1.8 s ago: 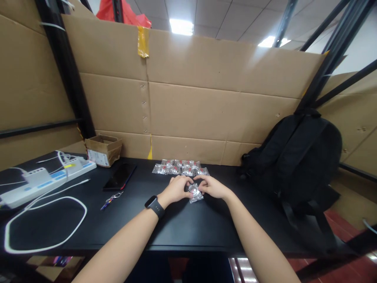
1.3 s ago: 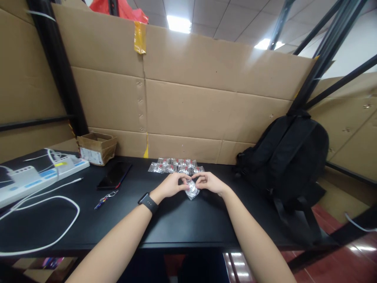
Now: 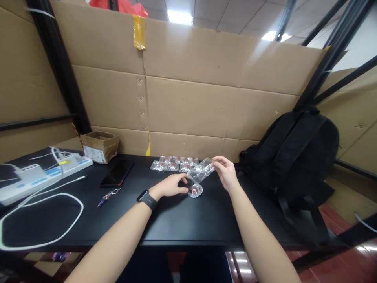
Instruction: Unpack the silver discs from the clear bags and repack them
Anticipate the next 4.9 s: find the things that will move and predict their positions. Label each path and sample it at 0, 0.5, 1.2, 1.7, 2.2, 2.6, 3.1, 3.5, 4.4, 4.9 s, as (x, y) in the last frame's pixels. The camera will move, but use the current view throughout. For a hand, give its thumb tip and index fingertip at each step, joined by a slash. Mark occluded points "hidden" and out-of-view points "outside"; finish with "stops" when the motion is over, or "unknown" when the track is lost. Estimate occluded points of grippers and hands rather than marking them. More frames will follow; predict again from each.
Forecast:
clear plastic bag: (201, 171) (191, 173) (194, 169) (193, 165) (181, 158) (147, 155) (148, 158) stops
silver disc: (160, 166) (160, 166) (160, 166) (160, 166) (160, 166) (160, 166) (160, 166) (159, 167) (185, 168) (192, 172)
clear plastic bag: (158, 166) (158, 166) (158, 166) (158, 166) (158, 166) (158, 166) (158, 166) (158, 167) (184, 167) (192, 170)
left hand: (189, 190)/(191, 179) (187, 176)/(187, 170) (189, 171)/(184, 163) (191, 178)/(192, 165) (178, 170)/(177, 154) (144, 155)/(146, 153) (155, 161)/(153, 158) (154, 161)/(154, 156) (184, 161)/(183, 160) (191, 173)/(189, 164)
right hand: (213, 163)/(212, 160) (200, 167)/(200, 160) (198, 171)/(201, 170) (197, 173)/(195, 165) (198, 175)/(202, 156) (200, 170)/(203, 158) (203, 169)/(206, 157) (206, 170)/(208, 157) (188, 179)/(191, 163) (199, 165)/(196, 170)

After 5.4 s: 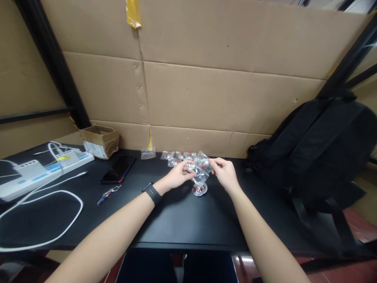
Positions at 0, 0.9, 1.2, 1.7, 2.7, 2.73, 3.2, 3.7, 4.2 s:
silver disc: (200, 168) (198, 162) (196, 161) (189, 180) (187, 187) stops
clear plastic bag: (199, 168) (198, 162) (195, 164) (215, 155) (191, 165) (190, 165) (192, 170) (197, 161) (197, 163)
left hand: (197, 175)/(195, 165) (193, 165)/(196, 164) (193, 166)/(193, 166) (187, 176)/(187, 179) (186, 158)/(180, 154) (186, 158)/(180, 154) (194, 167)/(197, 156) (189, 162)/(190, 148) (195, 171)/(202, 163)
right hand: (210, 159)/(207, 163) (206, 163)/(206, 164) (204, 165)/(205, 167) (221, 157)/(221, 158) (202, 165)/(205, 163) (202, 166)/(204, 166) (198, 169)/(196, 161) (199, 172)/(204, 150) (197, 171)/(199, 150)

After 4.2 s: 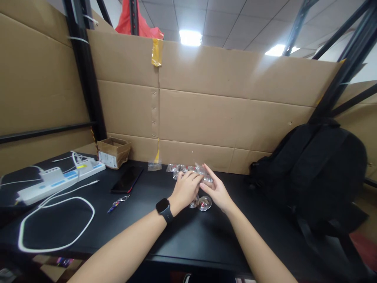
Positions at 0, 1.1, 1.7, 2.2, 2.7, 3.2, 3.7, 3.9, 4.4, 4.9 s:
clear plastic bag: (203, 177) (155, 162) (153, 164) (153, 163) (161, 167) (156, 167) stops
silver disc: hidden (181, 176) (181, 176) (181, 176) (181, 176) (181, 176) (182, 178) (182, 175) (175, 175) (175, 165)
clear plastic bag: hidden (180, 176) (180, 176) (180, 176) (180, 176) (180, 176) (182, 178) (182, 175) (175, 175) (175, 165)
left hand: (200, 184)/(206, 177) (163, 168)/(162, 166) (159, 171)/(160, 167) (162, 169)/(158, 167) (159, 173)/(161, 172) (154, 169)/(154, 161) (183, 181)/(182, 174) (179, 180)/(180, 176) (171, 176)/(172, 177) (175, 165)/(175, 166)
right hand: (202, 185)/(205, 165) (203, 188)/(205, 169) (203, 190)/(203, 173) (203, 191)/(204, 171) (203, 192)/(203, 172) (206, 188)/(207, 171) (208, 186)/(209, 172) (209, 186)/(209, 173) (206, 187)/(204, 178) (206, 183)/(203, 179)

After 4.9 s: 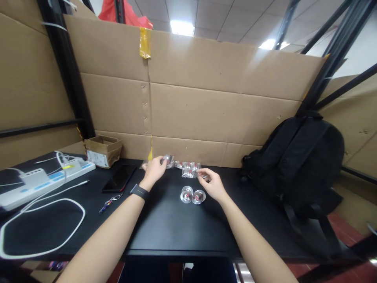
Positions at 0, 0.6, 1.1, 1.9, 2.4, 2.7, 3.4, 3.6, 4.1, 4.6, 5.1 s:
silver disc: (168, 161) (188, 169) (194, 174) (193, 180) (193, 187) stops
clear plastic bag: (168, 161) (188, 168) (193, 176) (193, 179) (193, 180) (193, 173) (197, 174) (196, 173) (194, 172) (194, 173) (196, 172)
left hand: (169, 161)/(169, 163) (193, 172)/(192, 170) (191, 176)/(191, 175) (189, 177)/(189, 174) (189, 174)/(190, 172) (190, 170)/(189, 170) (194, 176)/(196, 175) (193, 175)/(195, 171) (189, 173)/(189, 165) (179, 170)/(190, 161) (196, 176)/(198, 178)
right hand: (199, 178)/(196, 174) (191, 181)/(192, 170) (202, 173)/(203, 176) (199, 190)/(200, 192) (199, 190)/(199, 192) (197, 185)/(197, 179) (200, 174)/(201, 175) (202, 175)/(201, 173) (202, 175)/(202, 170) (204, 175)/(204, 169) (205, 173)/(205, 167)

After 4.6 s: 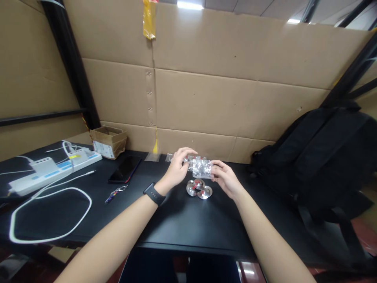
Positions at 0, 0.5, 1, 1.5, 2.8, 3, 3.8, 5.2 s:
clear plastic bag: (201, 168) (205, 166) (146, 148) (155, 157) stops
silver disc: (172, 158) (172, 158) (172, 158) (172, 158) (184, 163) (188, 165) (191, 168) (199, 196)
clear plastic bag: (170, 158) (170, 158) (170, 158) (170, 158) (184, 163) (189, 164) (193, 169) (200, 169)
left hand: (185, 163)/(197, 155) (203, 171)/(205, 173) (150, 145)/(151, 144) (154, 161)/(154, 148) (181, 162)/(186, 162) (186, 161)/(191, 160) (189, 163)/(193, 159) (198, 167)/(197, 161)
right hand: (212, 170)/(211, 164) (213, 168)/(212, 161) (213, 168)/(212, 162) (212, 170)/(211, 163) (195, 179)/(191, 166) (194, 176)/(191, 161) (203, 173)/(202, 177) (205, 169)/(206, 169)

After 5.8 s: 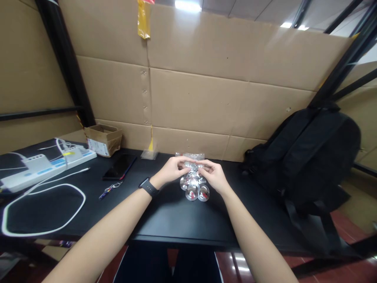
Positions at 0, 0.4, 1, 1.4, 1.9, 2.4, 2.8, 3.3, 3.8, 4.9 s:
clear plastic bag: (192, 171) (193, 167) (194, 162) (151, 145) (151, 153) (147, 153) stops
silver disc in clear bag: hidden hidden hidden (178, 157) (178, 157) (178, 157) (178, 157) (174, 161) (170, 164) (191, 161)
left hand: (192, 170)/(196, 163) (190, 171)/(190, 147) (191, 169)/(193, 167) (155, 142)/(155, 140) (151, 148)/(152, 151) (169, 154)/(171, 147) (176, 162)/(177, 154) (169, 165)/(172, 157) (166, 165)/(172, 161) (192, 162)/(194, 159)
right hand: (199, 169)/(196, 164) (199, 171)/(198, 155) (203, 165)/(201, 156) (204, 163)/(203, 159) (205, 163)/(204, 159) (203, 163)/(202, 160) (202, 166)/(201, 161) (199, 171)/(198, 165) (199, 173)/(197, 167) (192, 171)/(191, 161)

